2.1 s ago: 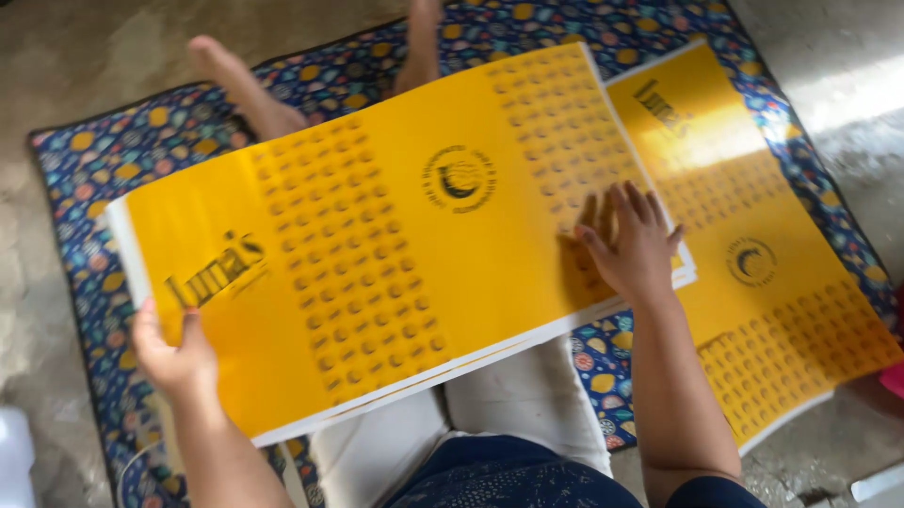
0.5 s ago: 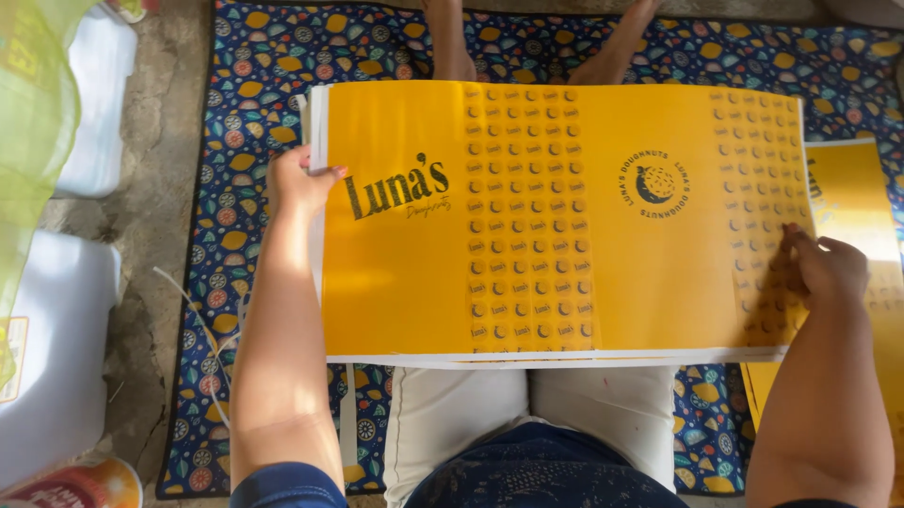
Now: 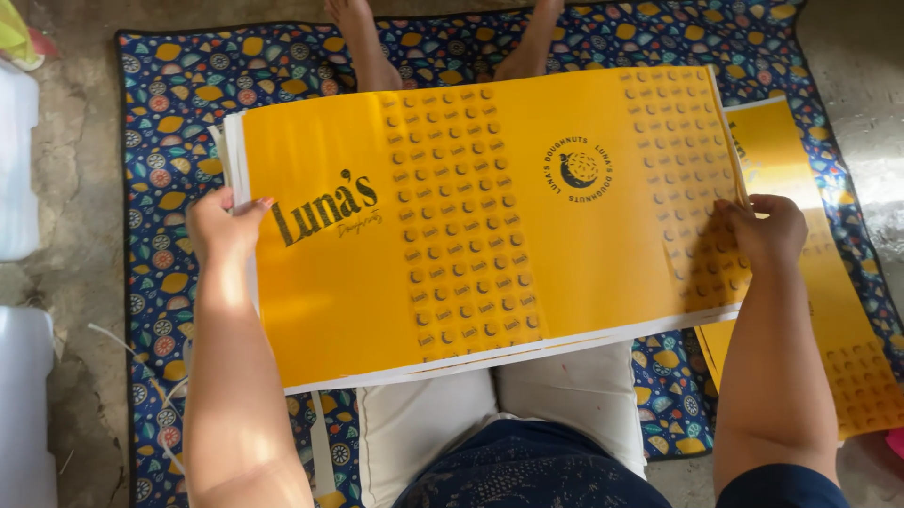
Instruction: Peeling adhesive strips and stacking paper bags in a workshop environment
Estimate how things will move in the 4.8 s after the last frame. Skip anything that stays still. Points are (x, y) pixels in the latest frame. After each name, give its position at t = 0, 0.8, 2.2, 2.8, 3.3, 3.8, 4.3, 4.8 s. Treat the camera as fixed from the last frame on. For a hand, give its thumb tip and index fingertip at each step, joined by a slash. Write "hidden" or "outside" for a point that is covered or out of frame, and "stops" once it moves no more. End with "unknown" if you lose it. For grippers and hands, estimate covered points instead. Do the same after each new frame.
yellow printed Luna's paper sheet: (494, 223) (520, 219) (512, 214) (502, 213) (500, 214) (499, 217) (476, 213) (483, 212)
stack of yellow printed paper sheets: (492, 233) (254, 257) stops
long white paper edge strip: (246, 233) (290, 278) (301, 269) (300, 262) (293, 251) (258, 228) (290, 272) (314, 319)
left hand: (270, 199)/(243, 202) (288, 223)/(269, 214) (269, 151)/(257, 113) (268, 125)/(262, 111) (288, 186)/(267, 147) (261, 238)/(255, 220) (294, 329)/(287, 299) (327, 376)/(313, 337)
right hand: (719, 202)/(740, 207) (730, 158)/(757, 138) (320, 214)/(312, 182) (316, 208)/(309, 175) (305, 204)/(295, 164) (307, 204)/(296, 163) (318, 279)/(307, 229) (344, 288)/(326, 238)

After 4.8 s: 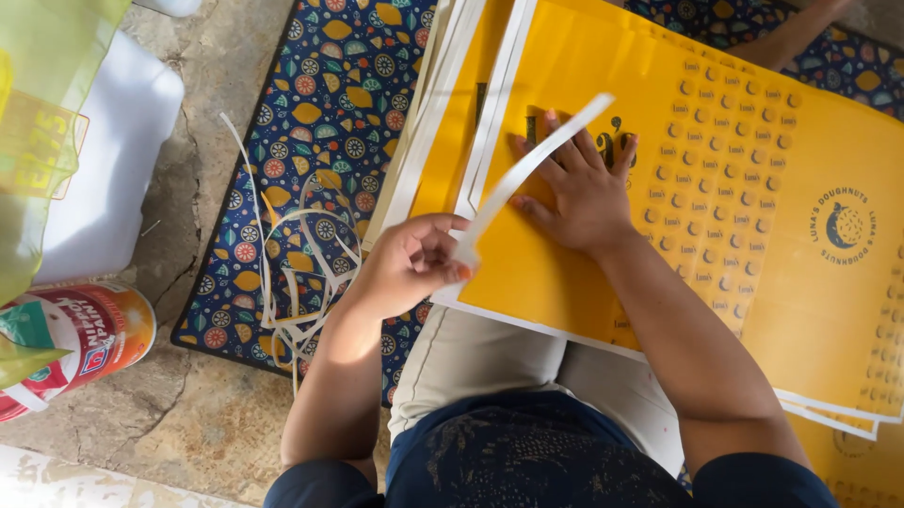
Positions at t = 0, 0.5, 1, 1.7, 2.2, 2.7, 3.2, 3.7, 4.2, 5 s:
yellow printed Luna's paper sheet: (713, 190) (721, 197) (726, 201) (736, 215) (738, 211) (734, 208) (733, 200) (755, 212) (750, 212) (745, 204)
long white paper edge strip: (487, 212) (413, 185) (452, 205) (479, 222) (429, 240) (425, 256) (462, 222) (502, 261) (521, 198) (517, 177)
left hand: (475, 273)/(474, 229) (432, 235)/(415, 194) (464, 252)/(432, 220) (501, 284)/(497, 247) (512, 292)/(488, 250) (542, 308)/(542, 271) (550, 306)/(539, 258) (601, 350)/(603, 296) (611, 344)/(629, 306) (598, 343)/(622, 292)
right hand: (511, 196)/(515, 138) (549, 272)/(539, 218) (533, 265)/(523, 207) (542, 272)/(533, 228) (545, 274)/(533, 237) (591, 288)/(590, 250) (596, 289)/(608, 244) (635, 336)/(655, 326) (650, 330)/(660, 325) (654, 326)/(657, 325)

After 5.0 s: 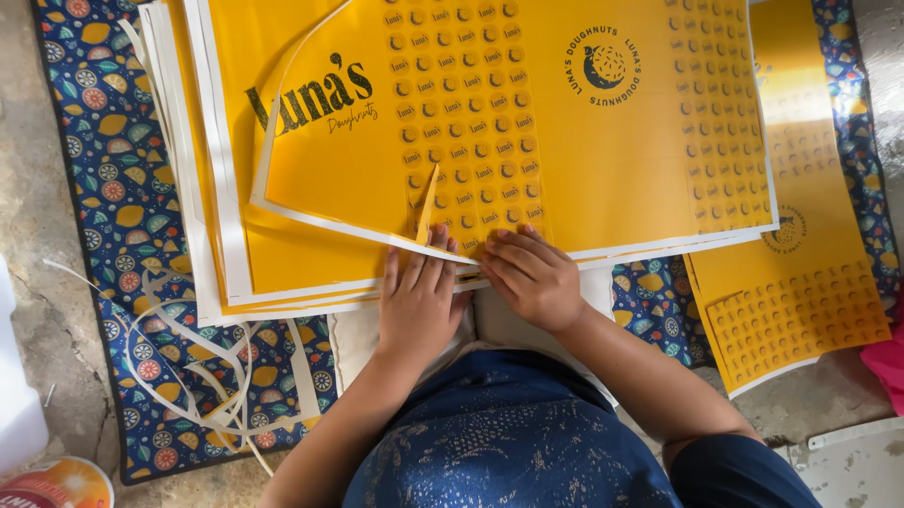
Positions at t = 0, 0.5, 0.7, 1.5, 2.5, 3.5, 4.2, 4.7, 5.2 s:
yellow printed Luna's paper sheet: (501, 106) (498, 115) (496, 117) (484, 121) (484, 118) (475, 128) (484, 118) (504, 106) (502, 109)
long white paper edge strip: (261, 202) (273, 201) (275, 237) (288, 270) (298, 287) (377, 278) (480, 242) (522, 258) (516, 268)
left hand: (467, 294)/(454, 241) (473, 290)/(457, 242) (472, 288)/(466, 244) (513, 286)/(520, 243) (524, 295)/(526, 231) (446, 281)/(418, 207) (611, 268)/(630, 204) (633, 268)/(648, 211) (626, 269)/(642, 212)
right hand: (481, 260)/(483, 259) (498, 248)/(498, 241) (524, 249)/(531, 233) (549, 245)/(553, 225) (609, 225)/(614, 215) (566, 262)/(577, 252) (691, 237)/(712, 208) (699, 237)/(699, 227) (735, 240)/(755, 220)

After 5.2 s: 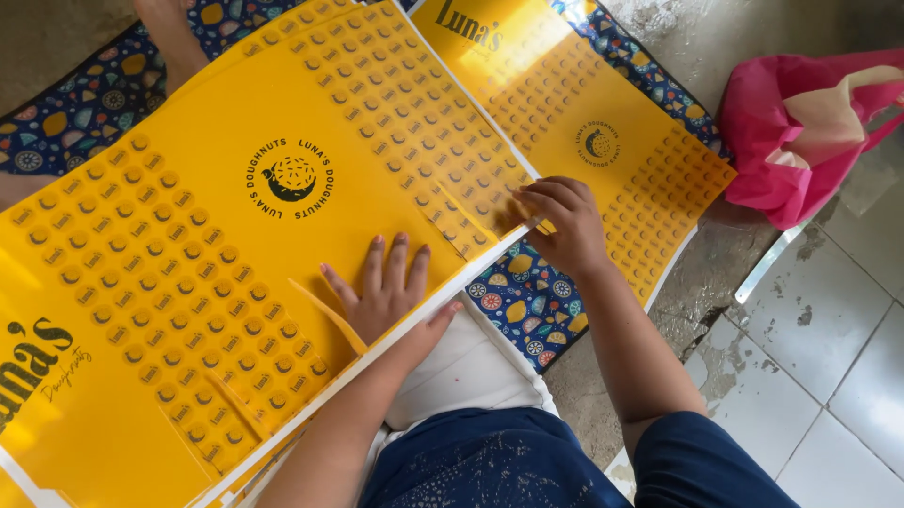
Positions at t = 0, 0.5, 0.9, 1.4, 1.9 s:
yellow printed Luna's paper sheet: (219, 261) (224, 260) (228, 262) (243, 256) (195, 296)
long white paper edge strip: (346, 374) (368, 360) (334, 273) (371, 370) (343, 436)
left hand: (448, 304)/(425, 248) (460, 297)/(466, 245) (459, 298)/(455, 246) (456, 288)/(415, 234) (374, 325)/(386, 301)
right hand: (522, 215)/(517, 196) (590, 169)/(569, 170) (576, 109)/(561, 107) (566, 162)/(527, 101) (535, 215)/(497, 154)

